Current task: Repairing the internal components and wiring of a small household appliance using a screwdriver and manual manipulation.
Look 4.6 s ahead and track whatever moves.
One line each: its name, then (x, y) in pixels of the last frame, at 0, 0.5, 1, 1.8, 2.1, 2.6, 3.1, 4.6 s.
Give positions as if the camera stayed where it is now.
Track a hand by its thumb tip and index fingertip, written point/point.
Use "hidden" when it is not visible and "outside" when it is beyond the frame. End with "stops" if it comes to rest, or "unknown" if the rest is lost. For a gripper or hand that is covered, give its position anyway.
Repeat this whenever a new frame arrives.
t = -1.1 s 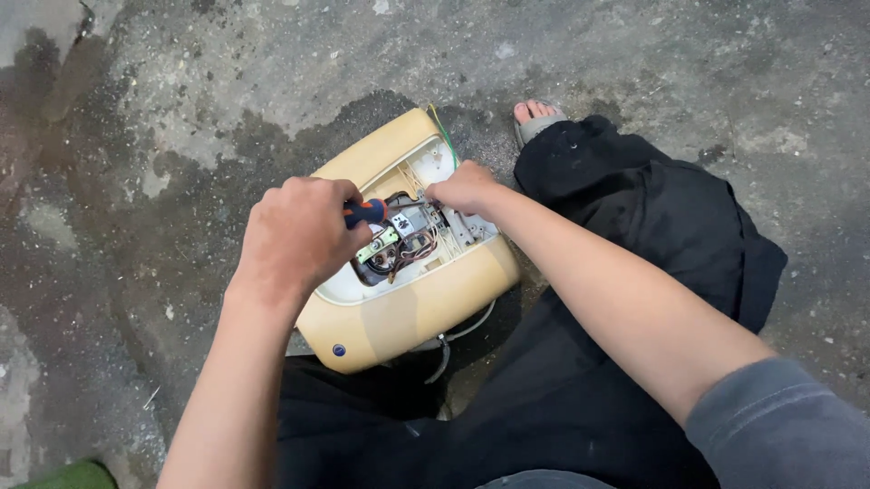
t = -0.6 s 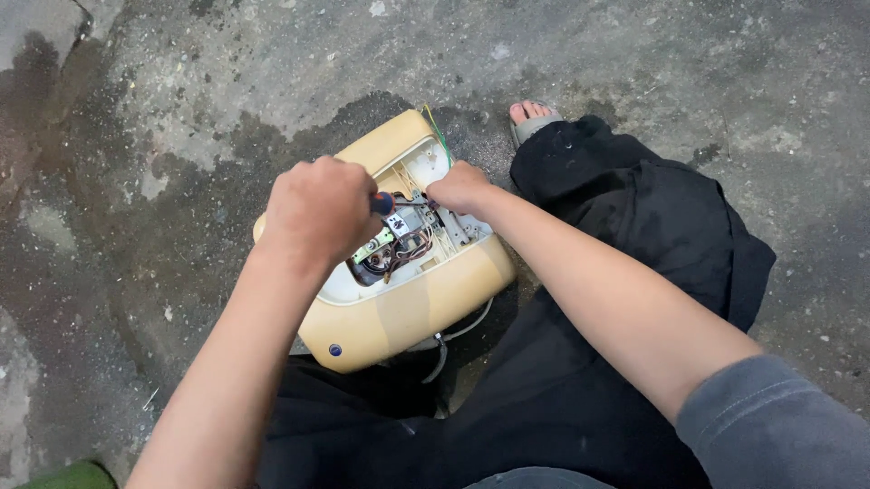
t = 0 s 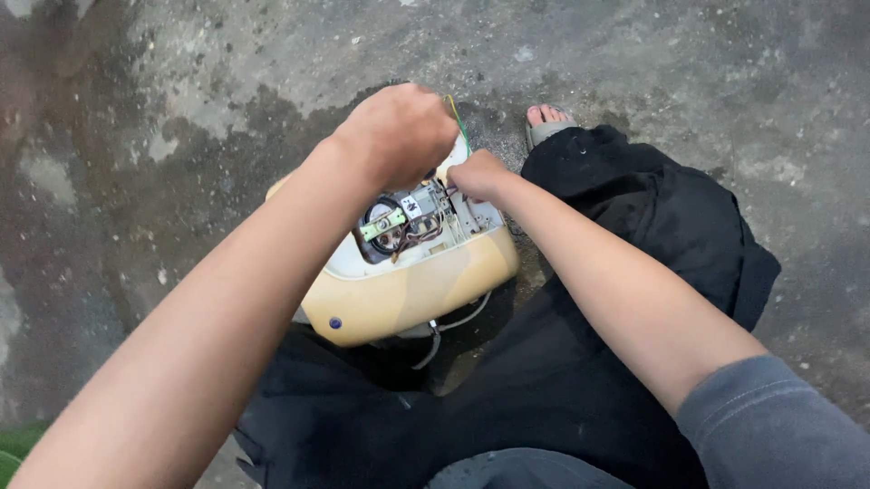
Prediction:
blue and orange screwdriver: (434, 177) (421, 187) (409, 197) (413, 184) (417, 163) (424, 126) (425, 130) hidden
left hand: (415, 144)/(416, 147) (441, 105)/(409, 73) (395, 138)/(393, 123) (398, 112)/(391, 127) (421, 113)/(394, 111) (418, 122)/(401, 113) (439, 125)/(408, 110) (426, 134)/(388, 130)
right hand: (454, 180)/(456, 188) (445, 183)/(443, 173) (464, 181)/(466, 180) (450, 182)/(446, 182) stops

